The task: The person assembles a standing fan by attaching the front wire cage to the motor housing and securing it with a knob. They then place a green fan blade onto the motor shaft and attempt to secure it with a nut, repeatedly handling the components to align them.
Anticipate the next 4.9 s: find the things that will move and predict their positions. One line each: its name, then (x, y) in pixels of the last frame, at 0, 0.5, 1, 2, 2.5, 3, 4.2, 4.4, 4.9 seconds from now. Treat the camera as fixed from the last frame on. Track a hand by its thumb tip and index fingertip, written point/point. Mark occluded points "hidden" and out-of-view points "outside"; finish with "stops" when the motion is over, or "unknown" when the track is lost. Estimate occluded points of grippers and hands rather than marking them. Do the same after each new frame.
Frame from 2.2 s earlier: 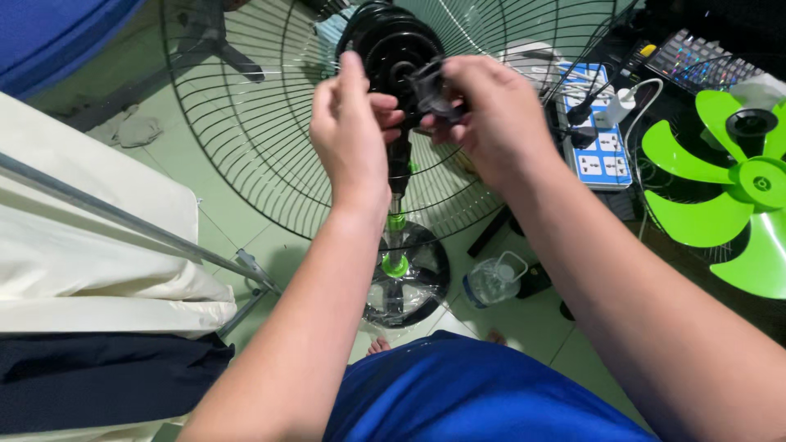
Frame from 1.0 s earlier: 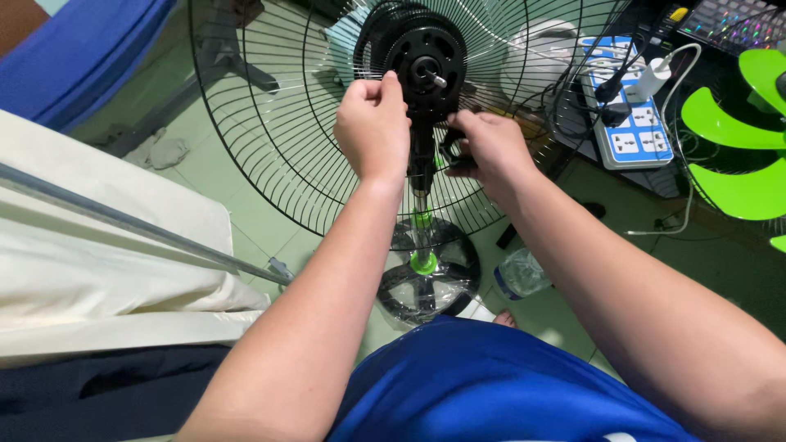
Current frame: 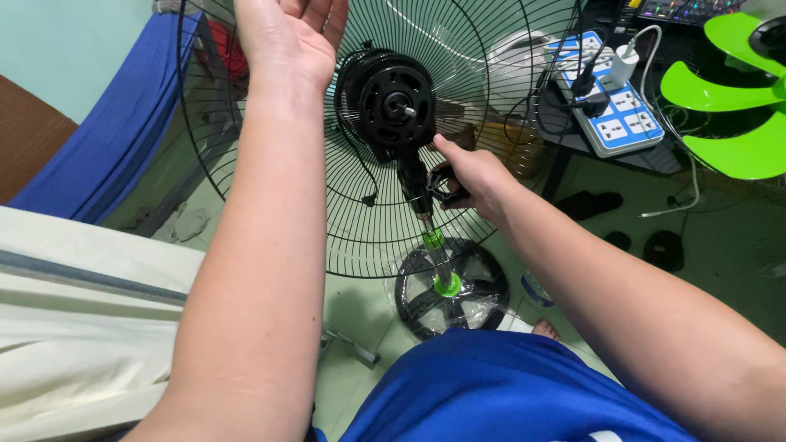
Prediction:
black plastic locking ring: (447, 184) (449, 188) (457, 181) (452, 186) (438, 170) (435, 167) (445, 173) (445, 172) (446, 161)
right hand: (437, 137)/(435, 172) (442, 136)/(435, 180) (455, 132)/(455, 164) (439, 138)/(442, 176) (413, 140)/(424, 158) (413, 129)/(428, 156) (418, 131)/(431, 155) (419, 132)/(433, 155) (428, 124)/(435, 141)

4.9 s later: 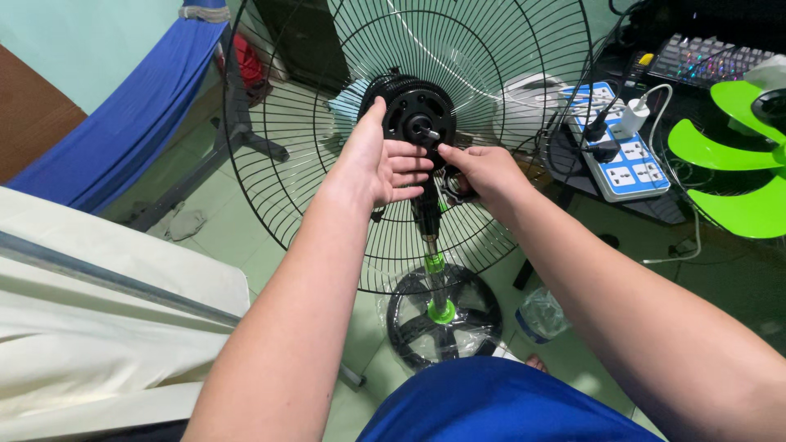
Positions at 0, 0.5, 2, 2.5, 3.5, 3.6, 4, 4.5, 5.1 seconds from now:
black plastic locking ring: (457, 184) (448, 127) (415, 123) (411, 121) (421, 121) stops
left hand: (378, 96)/(422, 154) (381, 92)/(423, 148) (386, 101)/(423, 142) (384, 103)/(424, 138) (388, 114)/(417, 122) (387, 118)/(417, 128) (378, 122)/(412, 128) (390, 122)/(416, 129) (391, 124)/(420, 134)
right hand: (443, 147)/(447, 164) (459, 78)/(454, 107) (397, 139)/(426, 94) (402, 140)/(417, 106) (411, 143)/(429, 93) (411, 142)/(429, 93) (405, 145)/(422, 95) (406, 119)/(433, 113) (432, 94)/(438, 128)

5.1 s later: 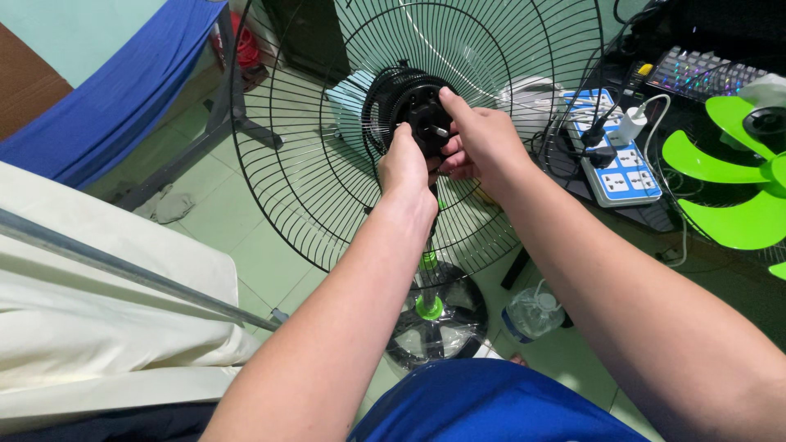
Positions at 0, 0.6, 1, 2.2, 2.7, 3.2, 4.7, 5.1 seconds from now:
right hand: (447, 95)/(449, 130) (443, 98)/(454, 122) (418, 114)/(433, 110) (438, 98)/(443, 140) (439, 100)/(447, 130) (453, 119)/(454, 146) (418, 148)/(446, 94) (412, 151)/(446, 98)

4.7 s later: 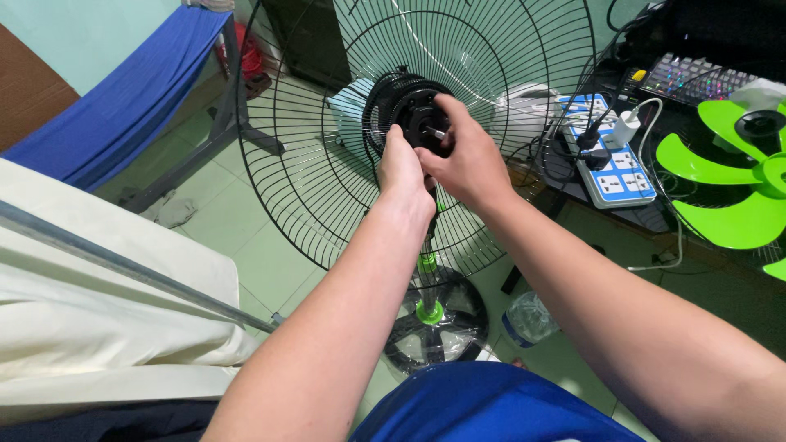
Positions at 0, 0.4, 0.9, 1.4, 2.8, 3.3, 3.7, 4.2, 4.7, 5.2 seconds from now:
left hand: (392, 126)/(419, 137) (393, 126)/(419, 133) (402, 131)/(428, 139) (402, 134)/(440, 153) (411, 131)/(465, 149) (407, 130)/(448, 146) (401, 124)/(432, 159) (403, 118)/(422, 160) (404, 114)/(415, 151) (400, 113)/(427, 158)
right hand: (416, 151)/(443, 99) (411, 154)/(443, 103) (406, 132)/(446, 104) (409, 136)/(457, 130) (415, 124)/(452, 112) (409, 122)/(447, 118) (411, 117)/(440, 138) (433, 101)/(444, 157) (441, 109)/(427, 167) (418, 93)/(454, 149)

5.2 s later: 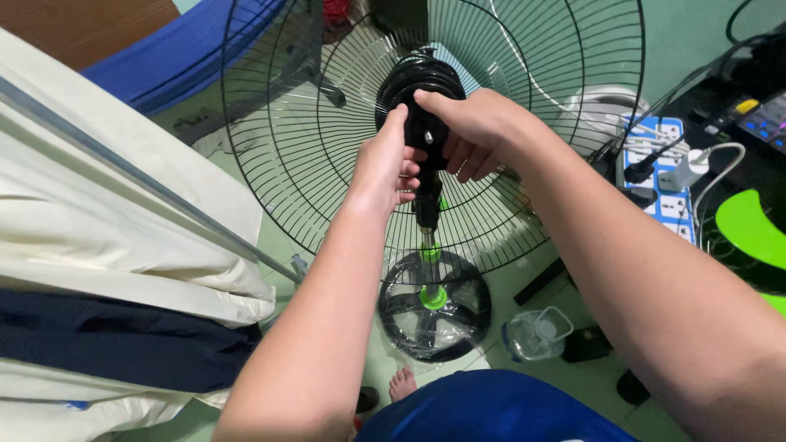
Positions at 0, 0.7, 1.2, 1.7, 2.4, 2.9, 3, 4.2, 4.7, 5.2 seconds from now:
left hand: (403, 108)/(421, 160) (412, 111)/(420, 162) (421, 104)/(417, 160) (387, 113)/(443, 153) (402, 114)/(422, 153) (414, 109)/(414, 149) (417, 111)/(416, 150) (402, 121)/(447, 149) (411, 121)/(445, 149) (412, 123)/(437, 163)
right hand: (421, 93)/(453, 156) (425, 103)/(450, 162) (437, 103)/(442, 164) (392, 107)/(450, 140) (427, 104)/(427, 162) (442, 107)/(426, 159) (446, 108)/(428, 161) (423, 101)/(459, 135) (436, 102)/(457, 137) (441, 108)/(456, 152)

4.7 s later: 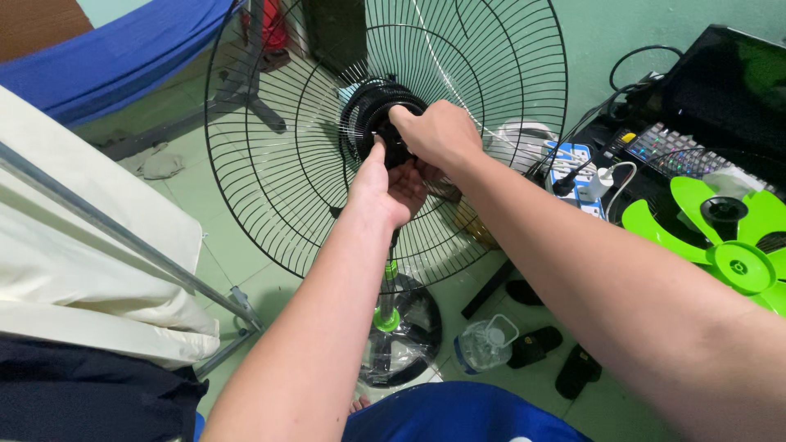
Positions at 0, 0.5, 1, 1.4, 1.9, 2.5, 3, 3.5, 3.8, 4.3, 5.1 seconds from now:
black wire fan cage: (387, 124) (392, 126) (395, 130) (398, 131) (400, 146) stops
black plastic locking ring: (395, 135) (401, 138) (413, 140) (413, 140) (413, 140) (413, 140) (413, 140) hidden hidden hidden hidden
green fan blade: (738, 265) (738, 265) (738, 265) (738, 265) (738, 265) (738, 265) (738, 265) (738, 265) (738, 265) outside outside
black pedestal fan stand with motor: (392, 252) (392, 252) (397, 237) (397, 237) (393, 249) (405, 217) stops
left hand: (375, 131)/(408, 158) (376, 134)/(401, 171) (418, 129)/(427, 174) (423, 149)/(426, 172) (384, 161)/(407, 175) (474, 154)/(483, 166) (686, 201)/(673, 212) (695, 293)/(660, 259) (686, 292)/(661, 259) (691, 285)/(675, 249) (723, 284)/(699, 252)
right hand: (400, 113)/(419, 146) (405, 119)/(419, 160) (401, 234)/(416, 241) (390, 250)/(407, 239) (395, 239)/(407, 234) (520, 166)/(521, 154) (728, 210)/(713, 217) (726, 284)/(721, 287) (723, 288)/(715, 291) (743, 280)/(714, 287) outside/(747, 280)

